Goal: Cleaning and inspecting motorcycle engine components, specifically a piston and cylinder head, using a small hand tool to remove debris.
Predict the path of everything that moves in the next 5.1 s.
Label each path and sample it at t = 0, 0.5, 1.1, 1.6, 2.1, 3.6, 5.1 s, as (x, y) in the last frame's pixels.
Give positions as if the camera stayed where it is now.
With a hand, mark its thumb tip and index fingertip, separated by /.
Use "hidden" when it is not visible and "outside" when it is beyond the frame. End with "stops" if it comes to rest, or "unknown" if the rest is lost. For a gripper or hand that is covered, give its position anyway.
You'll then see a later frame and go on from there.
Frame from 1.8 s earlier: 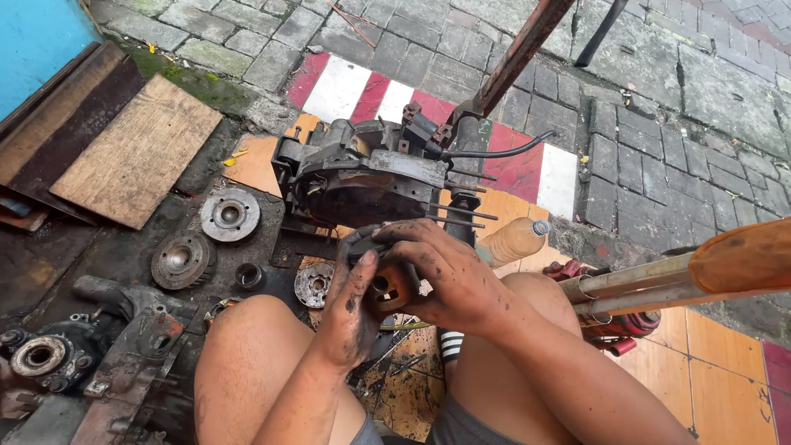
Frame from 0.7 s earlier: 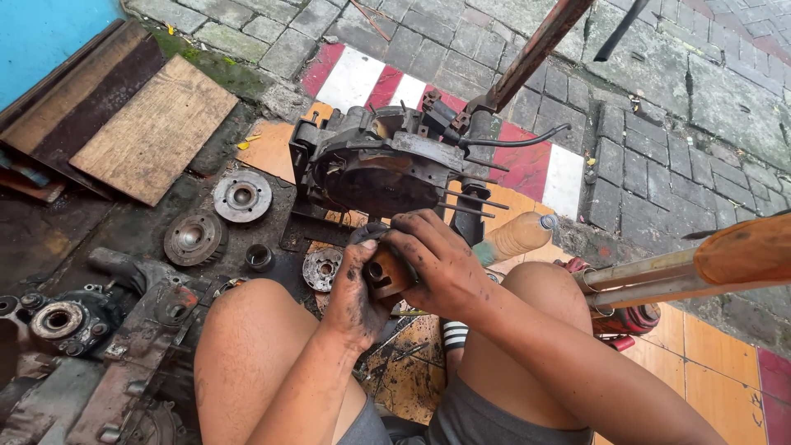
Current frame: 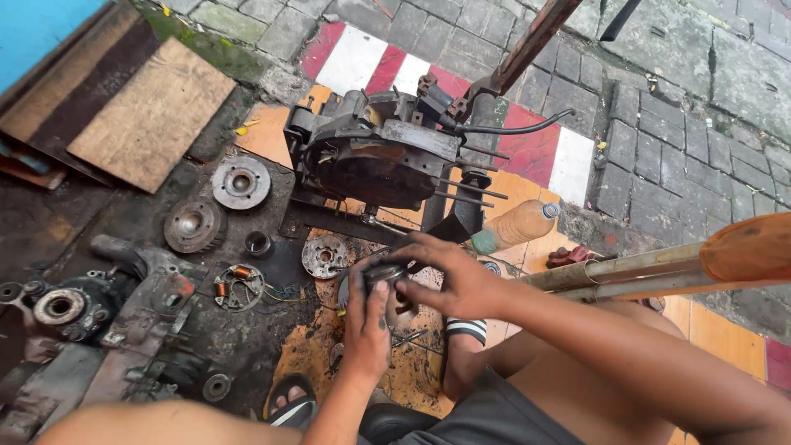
metal piston: (394, 294) (384, 321) (388, 301) (375, 289) (396, 278) (399, 295) (393, 290)
dark scrap of sandpaper: (381, 271) (372, 304) (371, 286) hidden hidden (380, 303) (366, 296)
left hand: (378, 285)/(381, 262) (373, 315)/(378, 301) (384, 302)/(376, 274) (357, 286)/(373, 262) (379, 279)/(378, 264) (403, 311)/(382, 283) (393, 311)/(371, 287)
right hand: (398, 290)/(383, 260) (388, 314)/(382, 293) (400, 292)/(390, 277) (394, 309)/(392, 257) (403, 284)/(398, 250) (393, 289)/(394, 272) (406, 293)/(397, 273)

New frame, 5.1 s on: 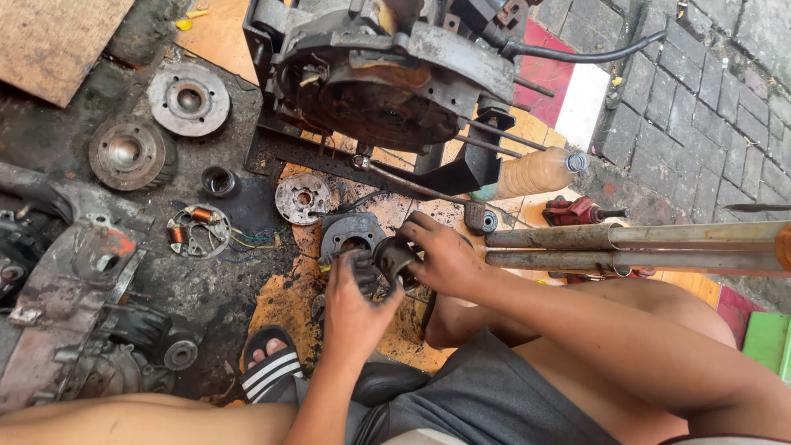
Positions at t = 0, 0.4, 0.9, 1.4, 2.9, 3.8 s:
metal piston: (394, 258) (380, 259) (366, 232) (352, 256) stops
yellow-handled wire brush: (326, 268) (326, 268) (364, 265) (353, 316) hidden (378, 301)
dark scrap of sandpaper: (363, 269) (354, 283) hidden hidden hidden (321, 272)
left hand: (397, 290)/(369, 258) (388, 279)/(361, 283) (343, 291)/(331, 257) (331, 312)/(339, 299) (337, 302)/(341, 298) (328, 279)/(310, 262)
right hand: (409, 262)/(400, 239) (391, 255)/(382, 246) (371, 222)/(363, 219) (356, 251)/(350, 247) (350, 249)/(348, 245) (354, 242)/(353, 237)

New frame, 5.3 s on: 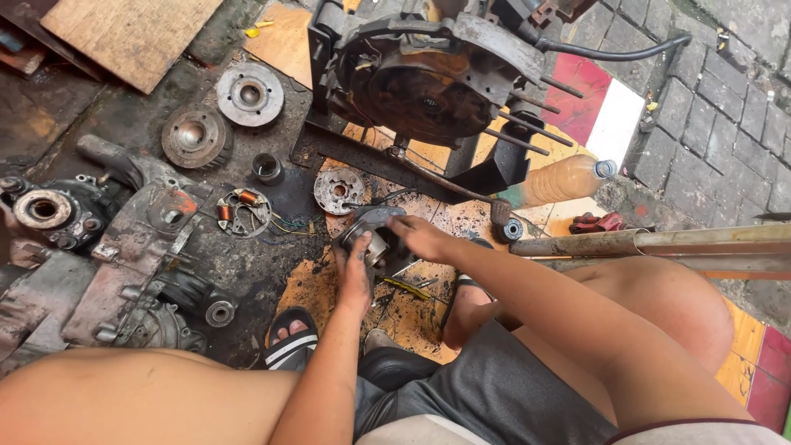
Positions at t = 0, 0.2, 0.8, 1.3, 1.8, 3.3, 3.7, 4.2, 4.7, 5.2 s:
metal piston: (367, 245) (361, 244) (382, 250) (377, 251) (372, 251) (373, 246) (366, 245) (368, 245) (372, 241) (375, 244)
dark scrap of sandpaper: hidden hidden hidden hidden hidden (406, 246) (405, 241) (402, 244) (388, 229) (406, 227)
left hand: (369, 235)/(355, 237) (369, 238)/(349, 240) (389, 245)/(375, 233) (362, 244)/(367, 238) (355, 235)/(363, 235) (397, 260)/(371, 235) (392, 257)/(367, 240) (393, 258)/(365, 242) (398, 256)/(373, 244) (392, 255)/(365, 236)
right hand: (391, 216)/(391, 228) (426, 291)/(427, 290) (414, 296)/(412, 290) (418, 285)/(421, 288) (386, 233)/(388, 228) (403, 240)/(403, 230) (395, 240)/(400, 230) (396, 237)/(395, 230) (376, 224)/(377, 213) (405, 224)/(402, 216)

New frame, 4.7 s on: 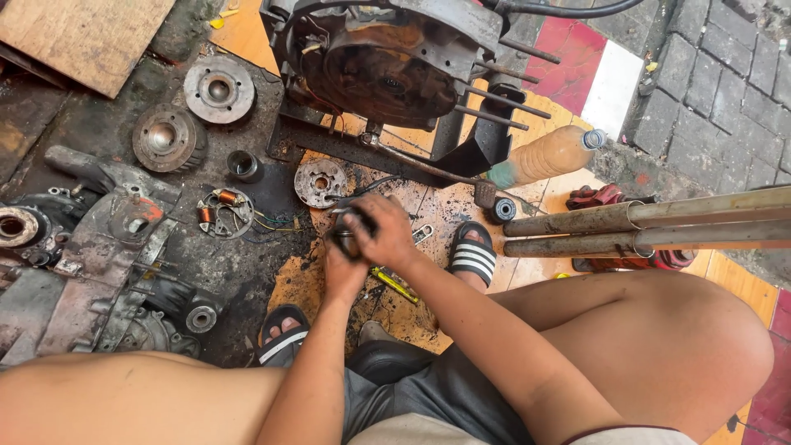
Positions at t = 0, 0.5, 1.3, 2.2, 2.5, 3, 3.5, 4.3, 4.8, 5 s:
metal piston: (347, 235) (352, 237) (359, 237) (359, 239) (360, 239) (359, 237) (365, 244) (346, 241) stops
dark scrap of sandpaper: (360, 222) (380, 219) (376, 224) (383, 226) (380, 241) (376, 238) (397, 224) hidden hidden hidden
left hand: (374, 249)/(350, 238) (370, 248)/(341, 230) (378, 251)/(347, 230) (373, 255)/(341, 227) (372, 257)/(345, 235) (372, 254)/(345, 236) (381, 258)/(347, 238) (370, 251)/(333, 236) (367, 242)/(339, 232) (343, 242)/(333, 233)
right hand: (346, 219)/(347, 206) (378, 215)/(375, 207) (357, 233)/(362, 218) (371, 228)/(373, 219) (370, 247)/(375, 239) (365, 242)/(373, 242) (390, 216)/(397, 213) (416, 280)/(416, 266) (414, 281)/(413, 271) (401, 297)/(402, 288)

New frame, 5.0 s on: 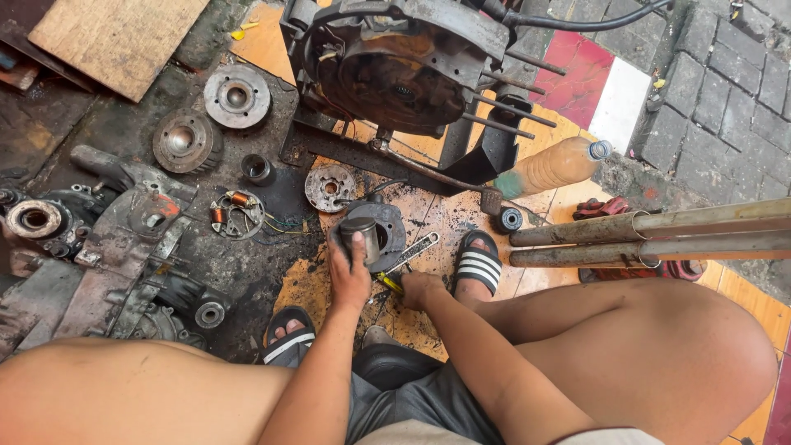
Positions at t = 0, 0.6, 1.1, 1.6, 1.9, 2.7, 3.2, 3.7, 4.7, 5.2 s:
yellow-handled wire brush: (391, 283) (391, 283) (391, 283) (391, 283) (391, 283) (391, 283) (390, 292) (393, 314) (396, 302) (398, 299)
dark scrap of sandpaper: hidden hidden hidden hidden hidden hidden hidden hidden (407, 279) (423, 263)
left hand: (352, 238)/(342, 230) (382, 250)/(342, 234) (387, 255)/(368, 221) (394, 241)/(381, 242) (392, 247)/(380, 245) (366, 232)/(345, 225) (334, 282)/(320, 277) (340, 289)/(319, 274) (385, 313)/(385, 306) (374, 310)/(370, 305)
right hand: (406, 299)/(408, 291) (403, 290)/(407, 284) (398, 291)/(404, 285) (402, 285)/(406, 283) (400, 285)/(404, 282) (402, 291)/(407, 284) (413, 305)/(409, 301) (416, 302)/(407, 304) (413, 296)/(405, 295) (417, 276)/(416, 273)

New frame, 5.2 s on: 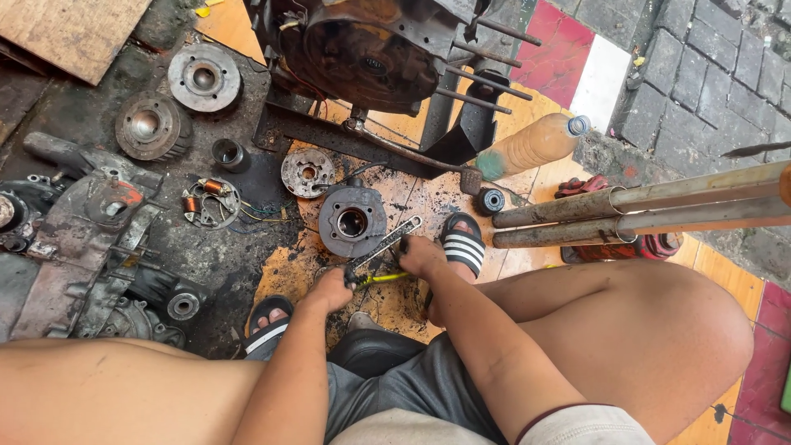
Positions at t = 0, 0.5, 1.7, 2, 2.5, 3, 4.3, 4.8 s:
yellow-handled wire brush: (377, 279) (372, 289) (334, 248) (334, 245) (336, 250) stops
dark scrap of sandpaper: (404, 245) (399, 256) (360, 210) (358, 211) (349, 212) (356, 209) stops
left hand: (355, 293)/(352, 288) (368, 290)/(359, 275) (309, 195)/(323, 206) (319, 193)/(322, 200) (317, 196)/(322, 199) (319, 196)/(344, 214) (328, 200)/(332, 202) (316, 198)/(344, 203)
right hand: (399, 258)/(398, 255) (398, 269)/(401, 263) (351, 216)/(352, 209) (351, 216)/(352, 212) (346, 218)/(350, 217) (349, 219)/(348, 213) (340, 219)/(344, 214) (348, 211)/(352, 210)

